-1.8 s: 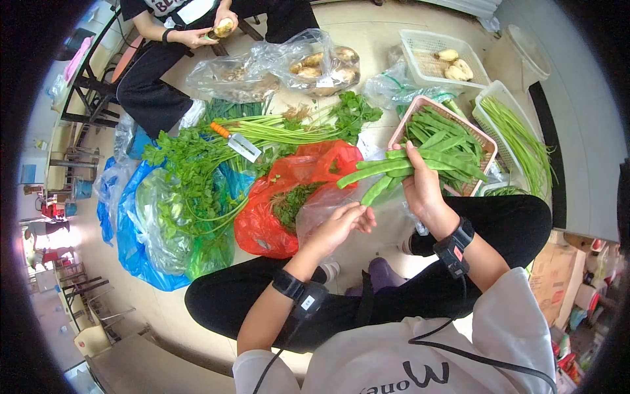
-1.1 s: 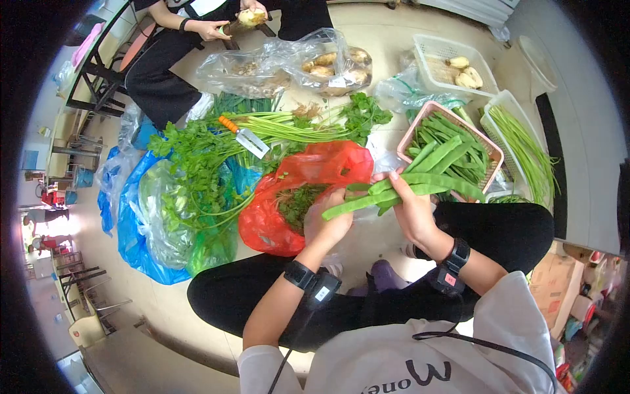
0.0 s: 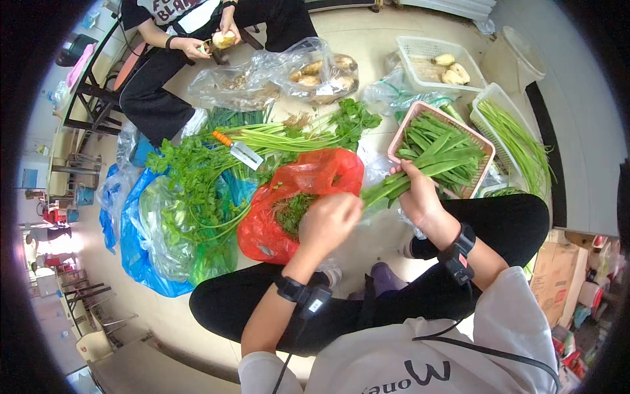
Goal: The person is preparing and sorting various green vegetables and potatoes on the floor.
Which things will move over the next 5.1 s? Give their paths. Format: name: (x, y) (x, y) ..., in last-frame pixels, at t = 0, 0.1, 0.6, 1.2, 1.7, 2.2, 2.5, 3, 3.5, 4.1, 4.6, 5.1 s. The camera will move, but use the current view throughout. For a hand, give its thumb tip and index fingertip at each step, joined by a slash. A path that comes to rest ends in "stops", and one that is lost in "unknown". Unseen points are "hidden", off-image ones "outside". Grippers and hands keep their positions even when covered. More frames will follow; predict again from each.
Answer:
bunch of flat green beans: (415, 173) (411, 175) (397, 180) (386, 187) (389, 182) (392, 175) (397, 172) (386, 200) (380, 219) (395, 171) (380, 183) (402, 167)
left hand: (360, 204)/(354, 204) (377, 221)/(369, 218) (367, 204)/(367, 197) (357, 203)/(358, 195) (359, 205)/(358, 202) (359, 206)/(359, 206) (363, 210)/(367, 216) (355, 206)/(353, 207) (337, 202)/(332, 211) (338, 205)/(335, 206) (354, 203)/(356, 200) (292, 211)/(293, 212)
right hand: (404, 160)/(402, 162) (398, 165)/(397, 166) (389, 168)/(380, 169) (374, 180)/(371, 179) (378, 172)/(376, 173) (379, 168)/(379, 169) (382, 165)/(381, 166) (363, 199)/(366, 191) (353, 217)/(358, 209) (396, 160)/(391, 159) (382, 168)/(374, 173) (399, 164)/(396, 164)

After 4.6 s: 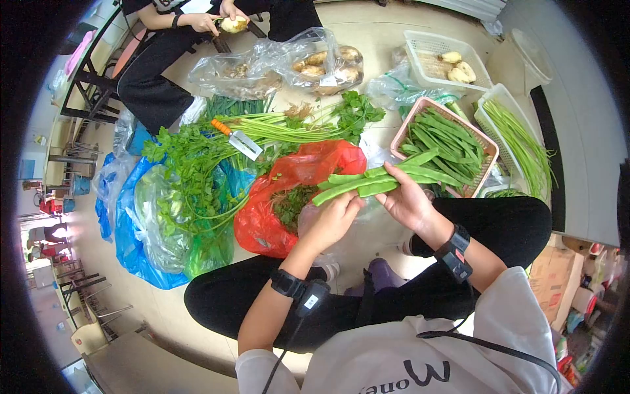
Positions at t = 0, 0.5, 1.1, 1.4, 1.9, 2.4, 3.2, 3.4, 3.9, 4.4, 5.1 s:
bunch of flat green beans: (386, 178) (412, 164) (442, 111) (448, 136) (441, 136) hidden hidden hidden hidden hidden hidden
bunch of flat green beans: hidden hidden (390, 188) (390, 188) (390, 188) (390, 188) (390, 188) (390, 188) (390, 188) (395, 181) (403, 170)
clear plastic bag: (356, 215) (356, 215) (386, 195) (387, 191) (383, 178) (376, 181) (371, 182) (365, 178) (365, 189) (367, 213) (372, 192)
left hand: (358, 199)/(360, 195) (292, 203)/(292, 205) (330, 217)/(320, 212) (335, 221)/(327, 215) (342, 217)/(334, 215) (340, 220)/(337, 220) (326, 201)/(323, 199) (321, 188)/(320, 184) (332, 178)/(330, 173) (331, 209)/(328, 198) (304, 205)/(301, 196)
right hand: (389, 164)/(380, 168) (409, 161)/(406, 161) (431, 124)/(429, 127) (462, 142)/(464, 132) (445, 135)/(449, 121) (448, 141)/(457, 123) (370, 223)/(368, 216) (379, 217)/(378, 212) (383, 200)/(377, 193) (399, 206)/(389, 204) (408, 181)/(402, 165)

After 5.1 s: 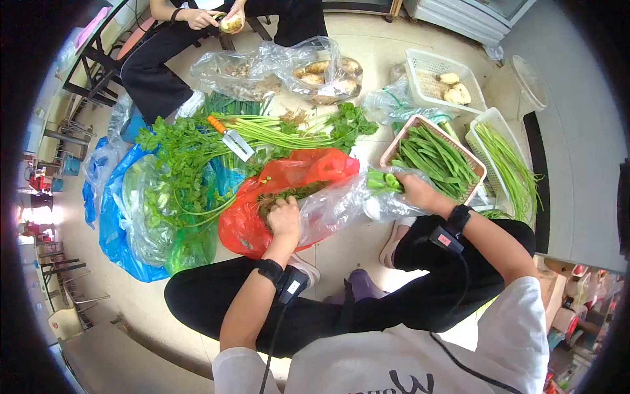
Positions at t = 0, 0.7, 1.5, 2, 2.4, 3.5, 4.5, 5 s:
bunch of flat green beans: (392, 183) (414, 157) (368, 205) (360, 213) (358, 217) (358, 209) (374, 218) (378, 224)
clear plastic bag: (359, 202) (368, 205) (360, 230) stops
left hand: (291, 210)/(289, 200) (319, 228)/(327, 219) (326, 210)/(324, 208) (319, 206)/(317, 205) (316, 209)/(314, 207) (318, 199)/(312, 201) (339, 208)/(337, 198) (339, 233)/(336, 228)
right hand: (396, 194)/(391, 179) (406, 170)/(404, 160) (366, 214)/(372, 205) (355, 223)/(365, 214) (353, 226)/(362, 215) (353, 222)/(364, 212) (362, 223)/(365, 212) (367, 229)/(366, 219)

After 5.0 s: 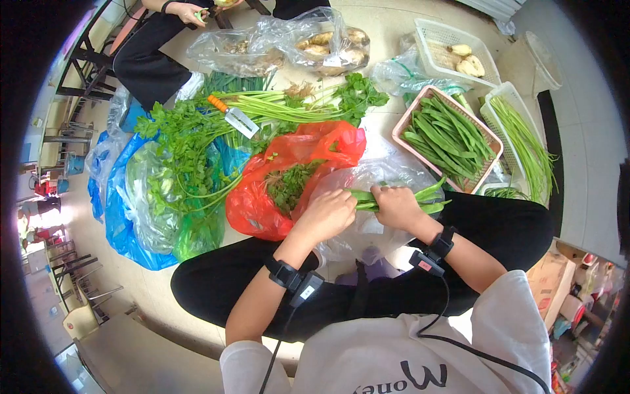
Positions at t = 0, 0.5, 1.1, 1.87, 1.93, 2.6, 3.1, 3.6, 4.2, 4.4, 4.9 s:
bunch of flat green beans: (393, 201) (392, 211) (393, 202) (392, 202) (390, 202) (385, 190) (386, 192) (385, 199) (379, 197) (381, 187) (378, 186)
left hand: (351, 212)/(348, 206) (351, 207)/(345, 205) (351, 202)/(349, 195) (353, 206)/(347, 211) (352, 204)/(348, 212) (298, 185)/(292, 192) (335, 190)/(336, 203) (334, 191)/(326, 197) (331, 184)/(323, 193) (298, 181)/(290, 188) (334, 175)/(332, 171)
right hand: (381, 206)/(380, 196) (376, 219)/(375, 206) (379, 210)/(375, 196) (380, 211)/(375, 198) (379, 209)/(374, 196) (379, 196)/(378, 180) (379, 200)/(376, 185) (377, 207)/(373, 192) (371, 207)/(366, 186) (375, 196)/(373, 175) (376, 195)/(370, 177)

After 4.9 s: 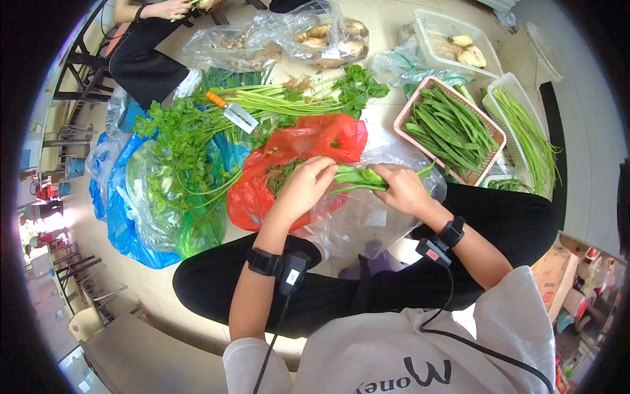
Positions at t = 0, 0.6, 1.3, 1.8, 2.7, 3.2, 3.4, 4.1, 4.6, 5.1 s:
bunch of flat green beans: (380, 179) (382, 185) (383, 192) (381, 192) (388, 176) (385, 189) (387, 190) (389, 178) (403, 169) (416, 159)
left hand: (334, 169)/(332, 164) (332, 185)/(327, 181) (339, 183)/(334, 186) (324, 167)/(323, 177) (335, 194)/(334, 189) (339, 183)/(335, 182) (339, 185)/(338, 192) (345, 180)/(356, 187) (330, 187)/(330, 185) (371, 197)/(362, 205)
right hand: (377, 189)/(372, 170) (378, 189)/(370, 176) (377, 199)/(368, 183) (376, 200)/(361, 185) (381, 182)/(374, 167) (377, 200)/(374, 184) (380, 203)/(373, 189) (375, 185)/(372, 174) (398, 145)/(397, 150) (410, 138)/(410, 142)

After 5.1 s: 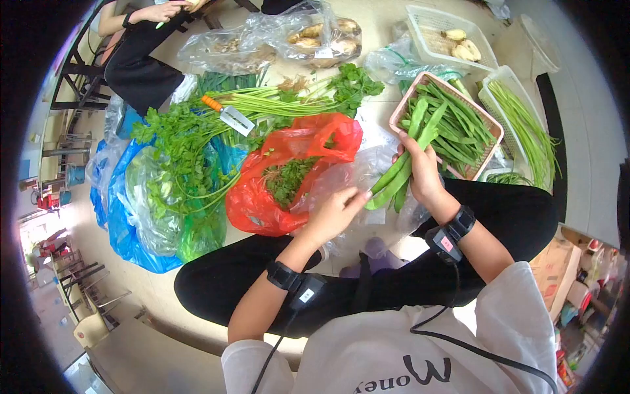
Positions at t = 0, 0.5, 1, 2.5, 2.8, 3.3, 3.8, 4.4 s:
bunch of flat green beans: (411, 156) (403, 157) (389, 171) (381, 195) (375, 198) (388, 177) (414, 158) (417, 157)
left hand: (366, 195)/(357, 204) (365, 194)/(368, 208) (333, 169)/(338, 184) (357, 199)/(354, 200) (357, 196)/(357, 199) (332, 179)/(332, 183) (347, 191)/(349, 186) (345, 200)/(340, 203)
right hand: (403, 135)/(404, 138) (388, 149)/(388, 147) (375, 163)/(368, 170) (363, 202)/(372, 192) (363, 201)/(370, 186) (371, 177)/(372, 179) (408, 134)/(407, 145) (401, 144)/(399, 146)

